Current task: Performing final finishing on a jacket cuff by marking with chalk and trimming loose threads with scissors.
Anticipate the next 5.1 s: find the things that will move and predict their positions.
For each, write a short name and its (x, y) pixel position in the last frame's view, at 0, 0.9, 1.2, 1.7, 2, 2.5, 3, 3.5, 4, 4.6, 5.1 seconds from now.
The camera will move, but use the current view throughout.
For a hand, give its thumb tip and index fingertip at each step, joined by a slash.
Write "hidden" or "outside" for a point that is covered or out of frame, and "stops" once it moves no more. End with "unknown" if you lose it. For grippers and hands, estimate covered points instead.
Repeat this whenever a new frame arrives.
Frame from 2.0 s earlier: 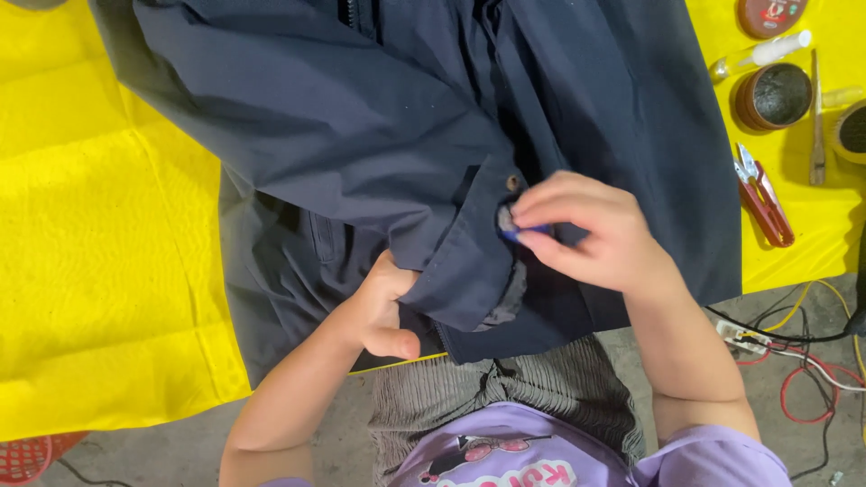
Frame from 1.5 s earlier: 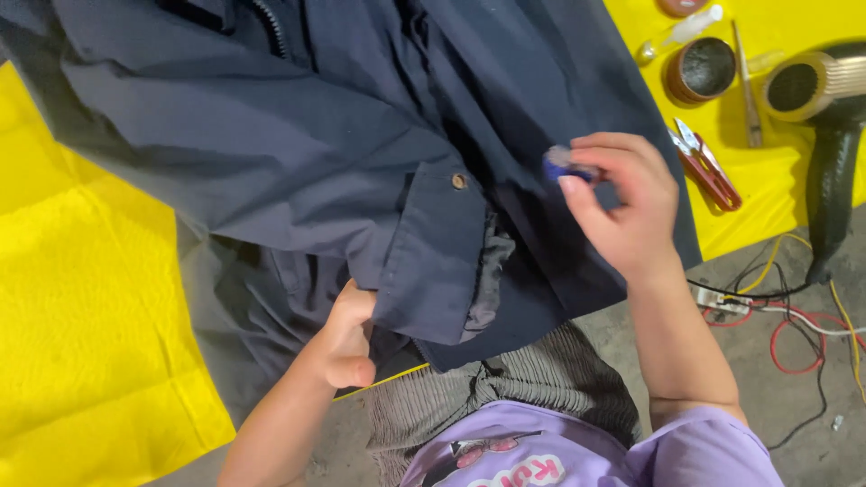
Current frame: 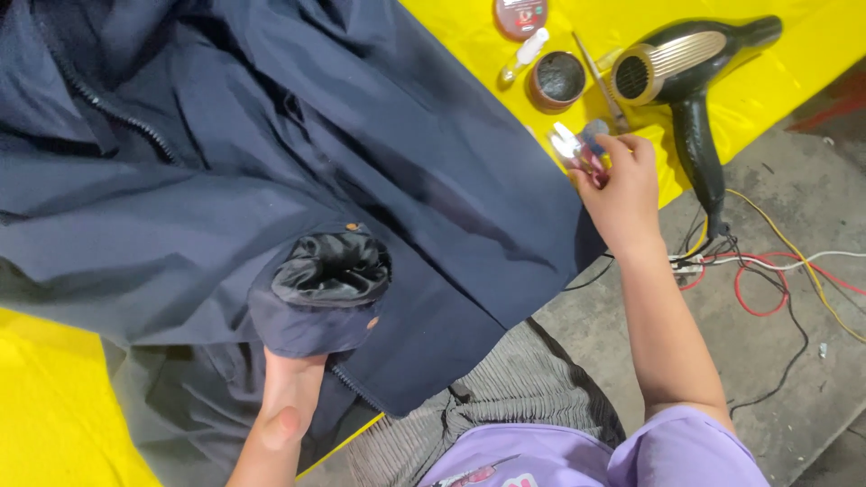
navy blue jacket: (284, 216) (286, 219) (246, 271) (254, 253) (247, 256) (262, 242) (268, 245) (271, 245) (273, 241) (268, 249) (267, 249)
red-handled thread snips: (579, 156) (599, 144) (463, 204) (340, 276) (355, 271) (362, 275) (397, 255) (414, 244) (379, 273) (398, 214) (407, 209)
left hand: (236, 440)/(271, 366) (198, 384)/(265, 257) (156, 354)/(231, 228) (150, 341)/(163, 257) (252, 373)/(226, 259) (262, 330)/(268, 253) (405, 323)/(354, 258) (283, 328)/(342, 278) (281, 296)/(308, 312) (315, 297)/(298, 337) (339, 306)/(332, 320)
right hand: (573, 173)/(599, 140) (591, 164)/(614, 106) (475, 215)/(461, 120) (332, 301)/(336, 263) (356, 283)/(354, 263) (363, 295)/(361, 262) (415, 288)/(394, 233) (376, 259)/(390, 236) (358, 288)/(364, 280) (368, 226)/(377, 207) (379, 233)/(395, 212)

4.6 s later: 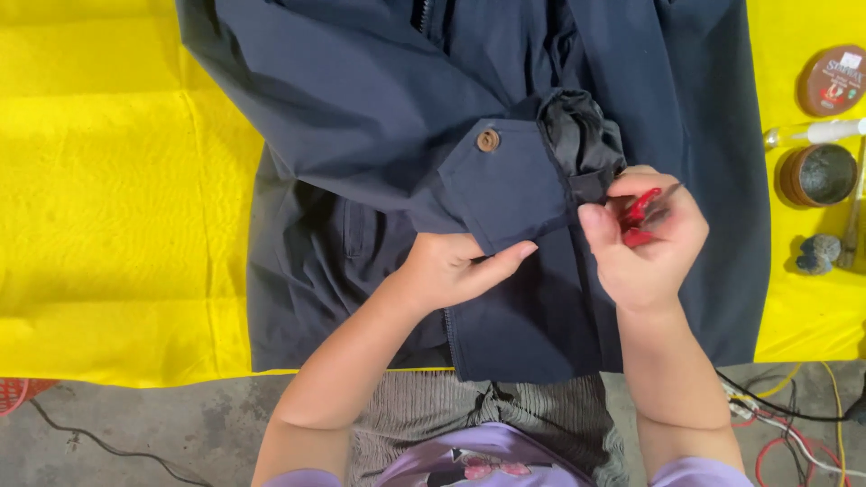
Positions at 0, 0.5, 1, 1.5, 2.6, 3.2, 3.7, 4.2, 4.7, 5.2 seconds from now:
red-handled thread snips: (643, 216) (683, 220) (685, 213) (695, 203) (659, 222) (652, 220) (694, 197) (687, 186) (660, 183) (717, 236)
left hand: (528, 246)/(479, 268) (533, 266)/(512, 272) (541, 258)/(538, 234) (529, 270)/(521, 280) (540, 239)/(542, 240) (535, 254)/(519, 266) (508, 255)/(511, 271) (497, 204)/(536, 240) (517, 234)/(539, 220) (479, 201)/(494, 207)
right hand: (589, 205)/(613, 194) (625, 226)/(633, 210) (612, 201)/(642, 207) (627, 198)/(640, 194) (607, 239)/(602, 210) (579, 214)/(585, 216) (622, 190)/(622, 189) (632, 175)/(627, 184) (633, 155)/(627, 184) (691, 225)/(639, 220)

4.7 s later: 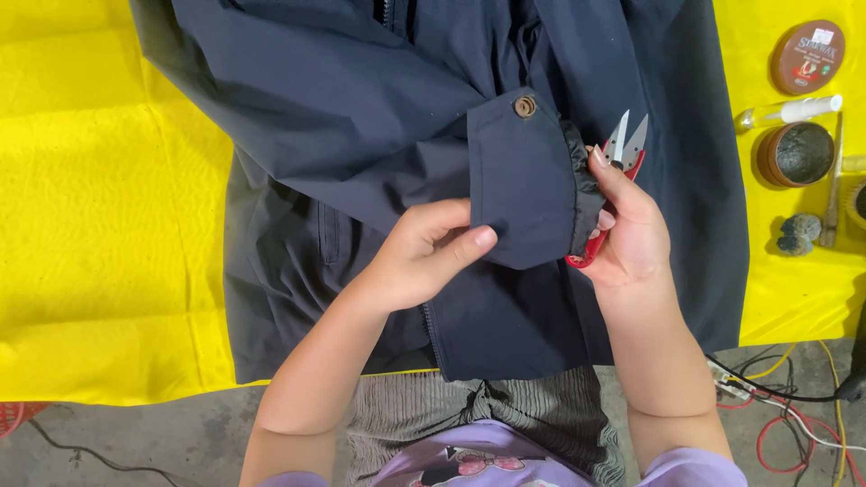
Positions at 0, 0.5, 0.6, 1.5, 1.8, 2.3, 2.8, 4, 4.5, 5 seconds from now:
navy blue jacket: (471, 169) (470, 171) (467, 163) (490, 154) (487, 150) (510, 142) (510, 138) (475, 171) stops
blue and gray chalk dauber: (797, 234) (797, 234) (797, 234) (797, 234) (818, 230) (820, 196) (803, 157) (510, 239) (592, 175) (527, 267)
red-handled thread snips: (616, 176) (667, 227) (662, 275) (771, 240) (770, 258) stops
left hand: (485, 233)/(508, 217) (449, 201)/(466, 206) (443, 206)/(457, 204) (488, 233)/(521, 239) (487, 211)/(520, 209) (482, 200)/(515, 178) (478, 206)/(537, 204) (464, 190)/(513, 174) (458, 189)/(514, 185) (454, 181)/(517, 172)
right hand: (597, 147)/(593, 177) (657, 216)/(608, 212) (614, 278)/(604, 254) (734, 237)/(778, 220) (787, 234)/(844, 225) (816, 207)/(822, 187) (808, 162)/(797, 148) (525, 250)/(514, 243) (597, 197)/(605, 169) (527, 268)/(522, 265)

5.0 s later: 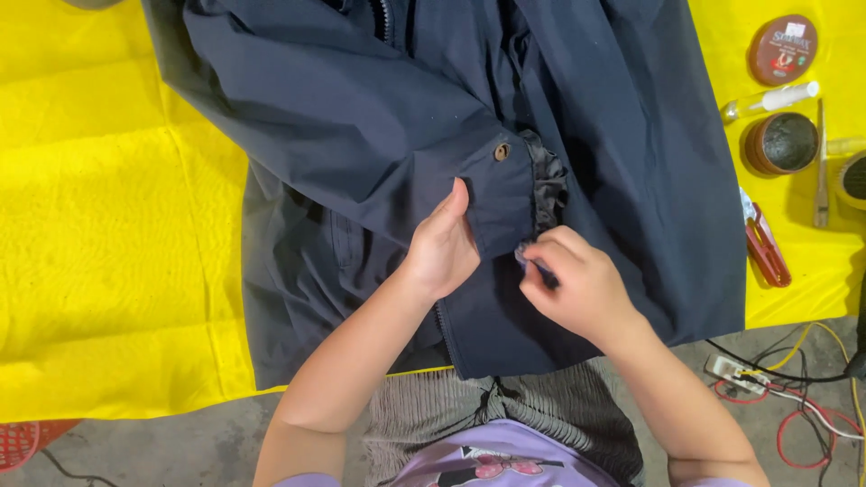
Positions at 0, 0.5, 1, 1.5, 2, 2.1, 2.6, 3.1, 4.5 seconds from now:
blue and gray chalk dauber: (530, 260) (468, 220) (518, 244) (502, 217) (555, 108) (535, 154) (563, 118) (507, 170) (744, 152)
left hand: (457, 179)/(515, 168) (438, 176)/(477, 159) (392, 156)/(459, 137) (438, 213)/(466, 193) (340, 156)/(397, 118) (353, 159)/(407, 126) (358, 148)/(405, 129) (343, 141)/(394, 116) (459, 177)/(481, 205)
right hand: (531, 260)/(526, 257) (462, 231)/(460, 222) (526, 240)/(529, 225) (523, 210)/(521, 202) (555, 116)/(556, 109) (546, 182)/(549, 162) (584, 138)/(578, 118) (517, 197)/(509, 193) (751, 165)/(768, 157)

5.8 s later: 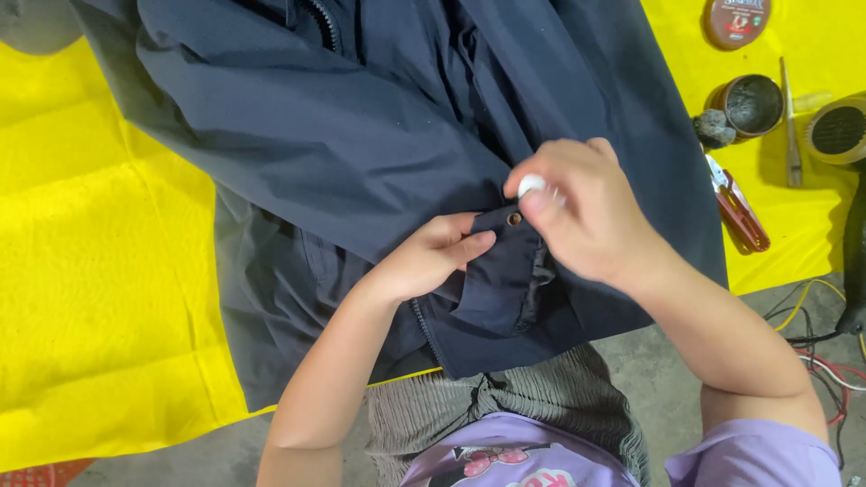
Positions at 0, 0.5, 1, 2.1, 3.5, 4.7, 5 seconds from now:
navy blue jacket: (440, 169) (437, 171) (440, 178) (437, 184) (439, 188) stops
small white-topped clear bottle: (537, 193) (491, 229) (531, 220) (490, 243) hidden hidden hidden
left hand: (492, 234)/(491, 251) (481, 248)/(497, 248) (480, 225)/(506, 216) (475, 212)/(501, 220) (465, 200)/(487, 196) (421, 172)/(436, 154) (392, 163)/(404, 141)
right hand: (525, 185)/(511, 198) (487, 212)/(484, 193) (521, 205)/(516, 175) (474, 235)/(462, 183) (462, 272)/(431, 235) (452, 288)/(412, 239) (437, 289)/(381, 240)

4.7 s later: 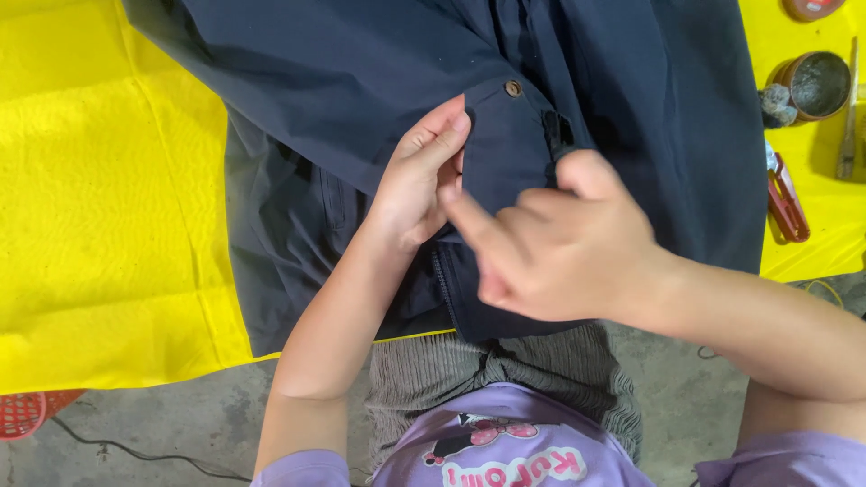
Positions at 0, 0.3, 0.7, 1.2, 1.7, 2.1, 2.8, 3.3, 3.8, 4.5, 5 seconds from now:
navy blue jacket: (480, 142) (479, 142) (480, 145) (477, 139) (470, 140) (461, 143) (475, 138) (470, 138) (475, 138) (472, 127) (482, 124)
small white-topped clear bottle: hidden hidden hidden (592, 149) (546, 145) (501, 141) (487, 170) (479, 187) (532, 134) (806, 133) (825, 14)
left hand: (466, 116)/(481, 99) (434, 103)/(446, 82) (421, 99)/(434, 78) (399, 98)/(479, 82) (367, 101)/(422, 55) (321, 128)/(419, 140) (328, 106)/(368, 36) (339, 94)/(370, 51) (355, 79)/(389, 55) (397, 81)/(445, 74) (394, 82)/(445, 76)
right hand: (495, 245)/(458, 188) (481, 245)/(428, 184) (519, 234)/(491, 151) (513, 152)/(549, 59) (495, 123)/(505, 19) (456, 117)/outside (502, 91)/outside (462, 184)/(457, 99) (513, 132)/outside (791, 109)/(792, 81) outside/(813, 32)

